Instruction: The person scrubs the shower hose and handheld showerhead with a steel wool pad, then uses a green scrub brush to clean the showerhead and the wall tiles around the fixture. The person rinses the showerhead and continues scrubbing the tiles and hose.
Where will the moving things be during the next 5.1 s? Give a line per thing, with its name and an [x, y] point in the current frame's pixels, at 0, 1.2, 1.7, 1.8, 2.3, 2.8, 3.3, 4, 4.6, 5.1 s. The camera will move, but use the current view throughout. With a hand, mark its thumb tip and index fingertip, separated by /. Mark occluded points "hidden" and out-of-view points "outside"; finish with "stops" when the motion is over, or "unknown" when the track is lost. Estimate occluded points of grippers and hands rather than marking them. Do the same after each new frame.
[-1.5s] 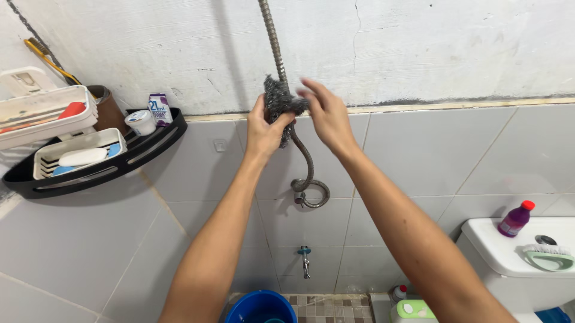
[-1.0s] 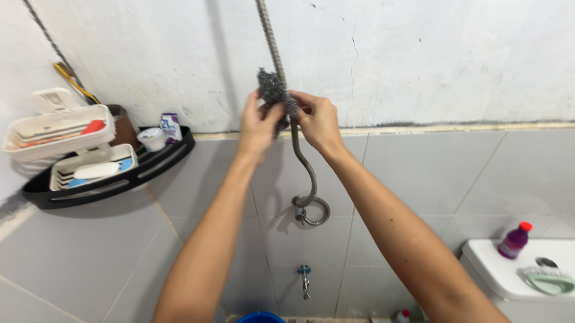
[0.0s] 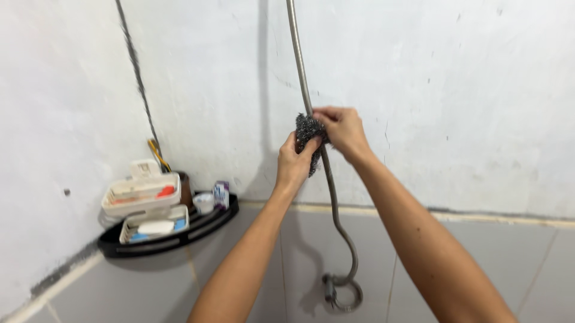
steel wool pad: [309, 133] [299, 94] [296, 83] [295, 84] [278, 42] [282, 28] [270, 16] outside outside outside
metal shower hose: [324, 157] [313, 141] [306, 135] [304, 133] [312, 121] [307, 129] [305, 127] [304, 124] [298, 133] [294, 114]
left hand: [315, 140]/[313, 138] [303, 99]/[301, 96] [302, 96]/[300, 94] [302, 95]/[300, 89] [281, 42]/[284, 50] [287, 37]/[285, 39] [276, 22]/[279, 25] outside outside outside
right hand: [319, 119]/[315, 116] [309, 129]/[313, 129] [315, 118]/[310, 118] [333, 78]/[324, 80] [297, 64]/[298, 51] [292, 65]/[293, 51] [301, 10]/[298, 3] [277, 4]/outside [272, 10]/outside outside

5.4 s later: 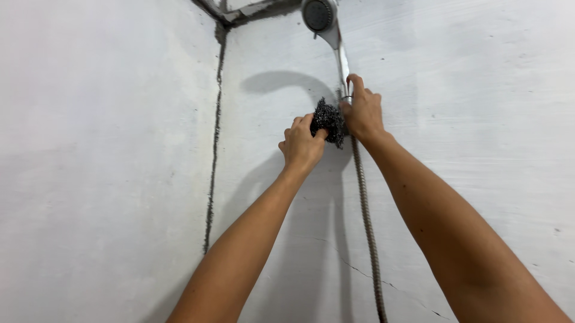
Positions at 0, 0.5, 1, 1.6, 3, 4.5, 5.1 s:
steel wool pad: [329, 122] [316, 119] [324, 140] outside outside outside outside
chrome handheld showerhead: [336, 45] [358, 28] [403, 23] outside outside outside outside
metal shower hose: [376, 269] [400, 265] outside outside outside outside outside
left hand: [324, 133]/[312, 116] [309, 133]/[300, 119] [324, 148]/[315, 137] outside outside outside outside
right hand: [344, 105]/[350, 81] [367, 75]/[356, 64] [381, 125]/[370, 101] outside outside outside outside

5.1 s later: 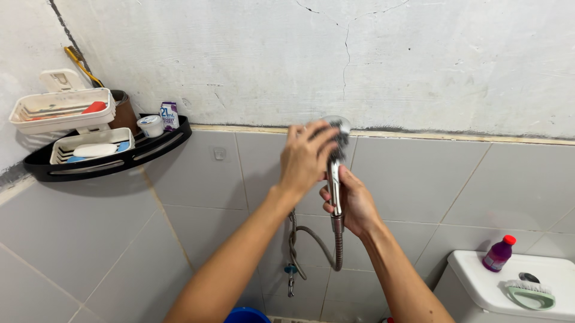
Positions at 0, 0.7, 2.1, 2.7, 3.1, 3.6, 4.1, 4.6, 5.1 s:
steel wool pad: [334, 142] [331, 163] [316, 149] [324, 152] [338, 186] [334, 198] [336, 203] [333, 201] [327, 206]
chrome handheld showerhead: [335, 161] [334, 165] [319, 180] [332, 167] [338, 162] [339, 163] [342, 167] [348, 176] [346, 196]
metal shower hose: [313, 235] [313, 234] [302, 223] [312, 225] [323, 244] [333, 261] [335, 269] [338, 276] [328, 295]
left hand: [336, 154]/[337, 141] [330, 179]/[329, 165] [323, 151]/[324, 142] [326, 163]/[325, 150] [338, 193]/[338, 179] [338, 201]/[335, 188] [336, 212]/[330, 197] [337, 206]/[325, 186] [334, 201]/[320, 187]
right hand: [346, 170]/[331, 175] [344, 178]/[329, 180] [329, 206]/[311, 205] [339, 182]/[323, 185] [344, 182]/[331, 175] [347, 178]/[331, 176] [345, 189]/[333, 177] [338, 220]/[339, 188] [339, 218]/[336, 201]

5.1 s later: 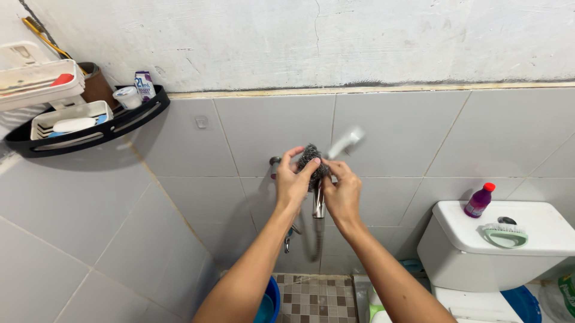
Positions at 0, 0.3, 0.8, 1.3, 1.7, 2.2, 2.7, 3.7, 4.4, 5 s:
steel wool pad: [312, 164] [293, 188] [291, 219] [276, 234] [281, 225] [291, 213] [297, 209] [279, 208] [310, 229] [297, 245]
chrome handheld showerhead: [332, 153] [298, 254] [298, 254] [298, 254] [298, 254] [301, 228] [316, 238] [347, 261] [316, 219] [312, 212]
metal shower hose: [318, 247] [309, 262] [309, 262] [309, 262] [309, 262] [299, 160] [304, 158] [284, 184] [301, 201] [289, 215]
left hand: [318, 158]/[305, 146] [295, 177]/[290, 169] [291, 215]/[289, 208] [280, 234]/[275, 227] [283, 228]/[275, 213] [291, 216]/[288, 206] [298, 211]/[297, 203] [280, 209]/[277, 198] [305, 220]/[312, 222] [293, 232]/[303, 230]
right hand: [326, 176]/[322, 159] [352, 197]/[355, 189] [343, 227]/[342, 220] [327, 235]/[325, 230] [318, 228]/[317, 224] [317, 213]/[316, 211] [319, 221]/[317, 220] [336, 245]/[334, 243] [325, 239]/[326, 226] [331, 238]/[312, 240]

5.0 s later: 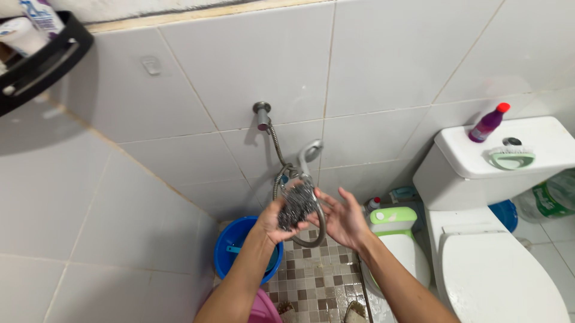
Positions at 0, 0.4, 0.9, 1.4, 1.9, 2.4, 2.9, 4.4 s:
steel wool pad: [296, 205] [283, 245] [275, 181] [307, 163] [308, 158] [309, 163] [404, 176] [485, 158]
chrome handheld showerhead: [306, 157] [310, 172] [321, 164] [319, 166] [323, 164] [371, 178] [469, 206] [424, 166]
metal shower hose: [279, 179] [274, 201] [296, 225] [291, 239] [289, 243] [298, 236] [334, 241] [327, 181]
green scrub brush: [511, 158] [511, 158] [511, 158] [511, 158] [511, 158] [511, 158] [511, 158] [552, 171]
left hand: [288, 191]/[301, 184] [273, 236]/[291, 225] [272, 184]/[265, 165] [312, 170]/[319, 154] [310, 161]/[314, 151] [300, 158]/[307, 146] [413, 169]/[412, 163] [429, 172]/[427, 173]
right hand: [338, 189]/[313, 193] [315, 168]/[299, 165] [314, 178]/[312, 176] [312, 186]/[312, 174] [320, 181]/[317, 169] [366, 187]/[362, 180] [458, 214]/[454, 209] [533, 196]/[538, 182]

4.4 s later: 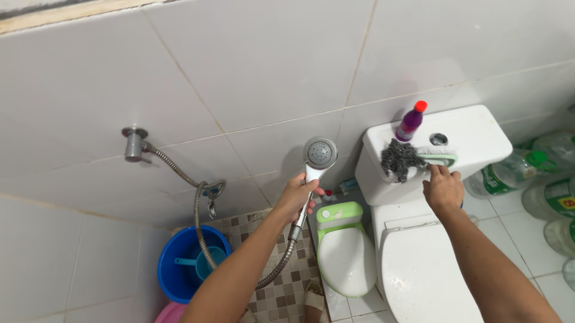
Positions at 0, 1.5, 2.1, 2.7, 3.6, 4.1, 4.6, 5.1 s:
chrome handheld showerhead: [314, 174] [173, 195] [193, 202] [189, 194] [184, 193] [183, 187] stops
metal shower hose: [198, 215] [139, 236] [152, 200] [153, 181] [147, 177] [149, 168] stops
green scrub brush: [437, 159] [142, 180] [160, 156] [130, 154] [139, 168] [148, 177] [141, 178] [132, 177]
chrome faucet lever: [211, 207] [211, 207] [211, 207] [188, 165] [113, 160] stops
left hand: [317, 181]/[318, 181] [175, 205]/[177, 196] [191, 211]/[196, 208] [186, 199]/[193, 198] [181, 196]/[189, 194] [180, 191]/[186, 187] stops
right hand: [426, 184]/[429, 168] [183, 164]/[179, 162] [188, 167]/[196, 158] [173, 167]/[172, 154] [181, 166]/[182, 161] [193, 179]/[187, 173] [190, 175]/[186, 181] [176, 176]/[176, 182]

